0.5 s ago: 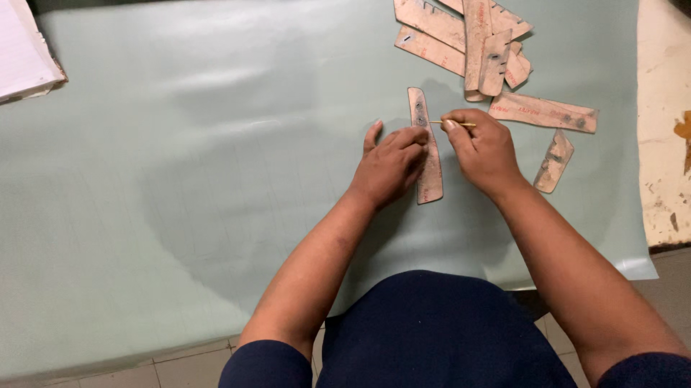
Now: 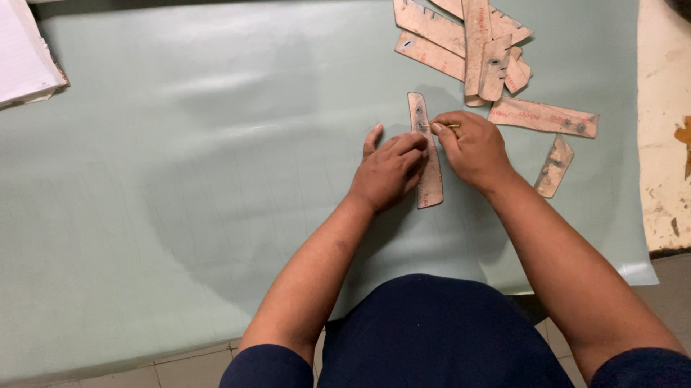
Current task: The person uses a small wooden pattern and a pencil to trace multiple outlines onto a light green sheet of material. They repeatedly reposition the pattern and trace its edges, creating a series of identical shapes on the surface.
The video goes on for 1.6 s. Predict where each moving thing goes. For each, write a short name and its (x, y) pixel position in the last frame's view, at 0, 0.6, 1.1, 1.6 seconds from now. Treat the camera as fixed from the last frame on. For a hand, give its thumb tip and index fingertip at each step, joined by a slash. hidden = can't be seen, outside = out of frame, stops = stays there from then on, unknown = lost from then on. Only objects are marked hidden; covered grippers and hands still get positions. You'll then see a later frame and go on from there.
thin yellow pencil: (447, 126) (443, 109) hidden hidden
left hand: (420, 168)/(422, 155) (420, 167)/(423, 155) (407, 160)/(421, 154) (268, 231)/(251, 212)
right hand: (437, 126)/(436, 124) (433, 110)/(432, 108) (420, 197)/(453, 155) (426, 194)/(447, 180)

